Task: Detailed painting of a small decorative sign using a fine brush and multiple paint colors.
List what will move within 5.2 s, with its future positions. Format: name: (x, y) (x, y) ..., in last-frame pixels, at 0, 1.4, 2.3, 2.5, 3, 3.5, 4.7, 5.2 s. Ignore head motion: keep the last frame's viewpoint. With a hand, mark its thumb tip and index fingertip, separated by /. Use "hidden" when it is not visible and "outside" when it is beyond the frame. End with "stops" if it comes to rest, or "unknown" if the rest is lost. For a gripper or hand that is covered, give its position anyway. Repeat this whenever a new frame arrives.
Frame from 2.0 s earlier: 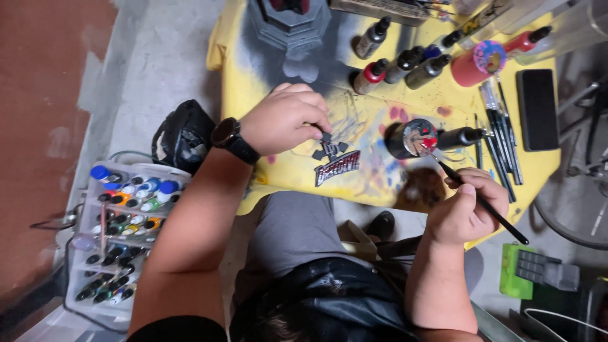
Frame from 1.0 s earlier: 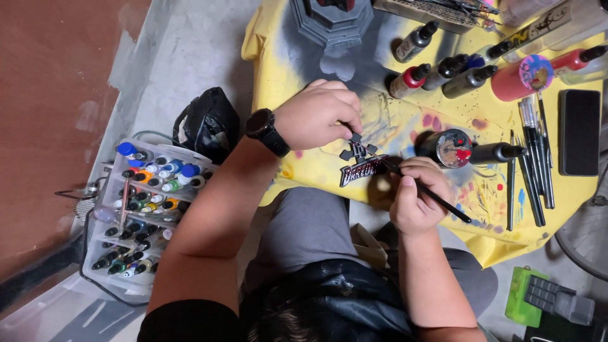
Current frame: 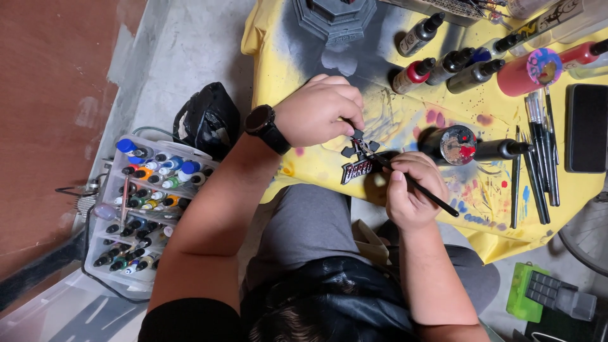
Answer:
black fine-tipped paintbrush: (410, 181) (417, 189) (513, 219) (451, 198) (423, 181) (419, 180) (419, 183) (419, 186)
right hand: (396, 166)/(395, 166) (403, 179)/(401, 177) (501, 200)/(498, 198) (439, 186)/(436, 184) (406, 165)/(405, 165) (403, 163)/(402, 165) (405, 169)/(402, 170) (404, 173)/(402, 174)

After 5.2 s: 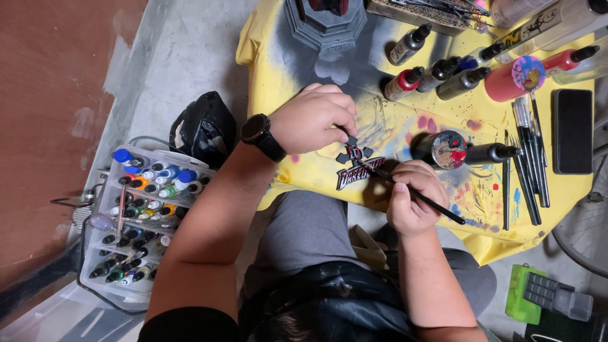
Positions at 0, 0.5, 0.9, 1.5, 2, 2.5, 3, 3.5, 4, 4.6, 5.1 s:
black fine-tipped paintbrush: (411, 190) (509, 210) (509, 215) (412, 184) (409, 184) (407, 183) (412, 184) (412, 183) (410, 184) (412, 189) (510, 210)
right hand: (397, 178)/(395, 179) (498, 201)/(498, 198) (497, 195)/(492, 198) (397, 170)/(396, 171) (396, 171)/(394, 172) (395, 171)/(393, 172) (398, 170)/(395, 171) (400, 170)/(398, 171) (396, 169)/(393, 171) (399, 177)/(397, 177) (499, 200)/(498, 200)

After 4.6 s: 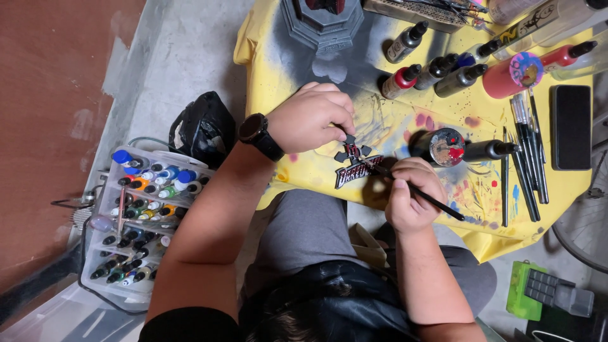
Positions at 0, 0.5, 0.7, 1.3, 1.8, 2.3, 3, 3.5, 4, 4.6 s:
black fine-tipped paintbrush: (410, 187) (508, 206) (511, 210) (412, 183) (409, 184) (407, 183) (412, 185) (408, 187) stops
right hand: (397, 175)/(395, 175) (497, 197)/(496, 197) (498, 197)/(495, 197) (398, 170)/(397, 171) (397, 171)/(394, 173) (395, 170)/(392, 172) (398, 172)/(396, 175) (395, 174)/(393, 176) stops

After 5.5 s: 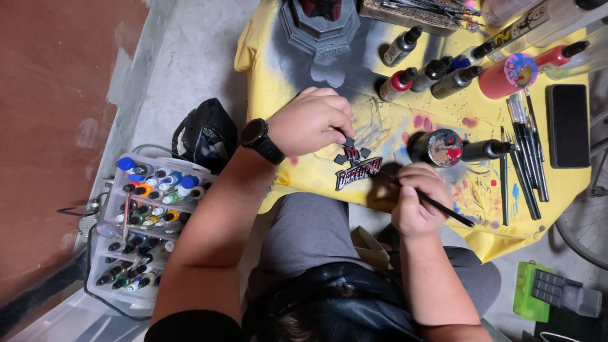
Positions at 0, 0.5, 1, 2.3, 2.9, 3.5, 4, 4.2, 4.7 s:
black fine-tipped paintbrush: (420, 195) (506, 201) (425, 193) (406, 183) (412, 184) (413, 183) (425, 191) (439, 203) (512, 203)
left hand: (345, 139)/(346, 137) (342, 136)/(356, 139) (343, 140)/(352, 138) (344, 140)/(351, 138) (343, 140)/(351, 138) (343, 141)/(351, 138) (342, 141)/(353, 137) (342, 143)/(354, 136) (331, 164)/(348, 136)
right hand: (405, 184)/(401, 182) (494, 189)/(492, 186) (407, 180)/(404, 180) (394, 172)/(393, 174) (400, 172)/(398, 174) (401, 171)/(400, 174) (409, 178)/(405, 178) (425, 190)/(421, 188) (503, 188)/(500, 191)

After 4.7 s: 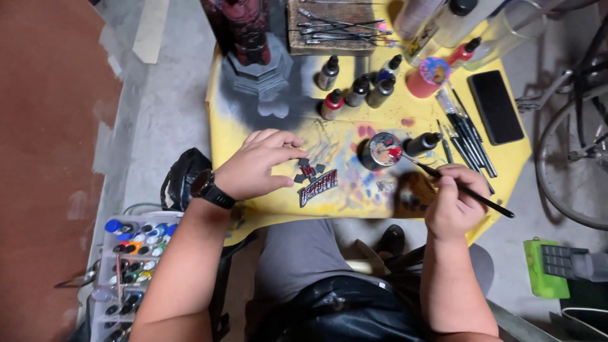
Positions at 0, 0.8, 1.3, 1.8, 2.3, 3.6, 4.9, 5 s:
black fine-tipped paintbrush: (458, 185) (391, 198) (362, 182) (361, 182) (363, 183) (362, 184) (453, 183) (451, 182)
right hand: (447, 173)/(446, 176) (373, 188)/(371, 187) (347, 173)/(349, 174) (348, 172)/(348, 174) (349, 173)/(350, 176) (350, 175)/(351, 178) (440, 170)/(438, 174) (439, 169)/(438, 173)

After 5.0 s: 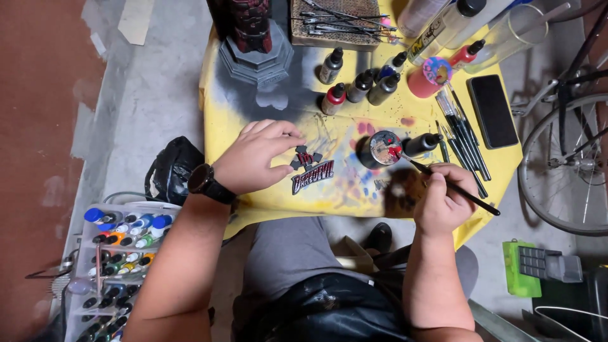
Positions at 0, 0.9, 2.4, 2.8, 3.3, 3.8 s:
black fine-tipped paintbrush: (448, 183) (367, 183) (363, 182) (362, 182) (361, 183) (358, 185)
right hand: (438, 170)/(436, 174) (353, 171)/(352, 175) (352, 170)/(351, 174) (349, 171)/(350, 175) (347, 173)/(349, 177) (345, 175)/(347, 179)

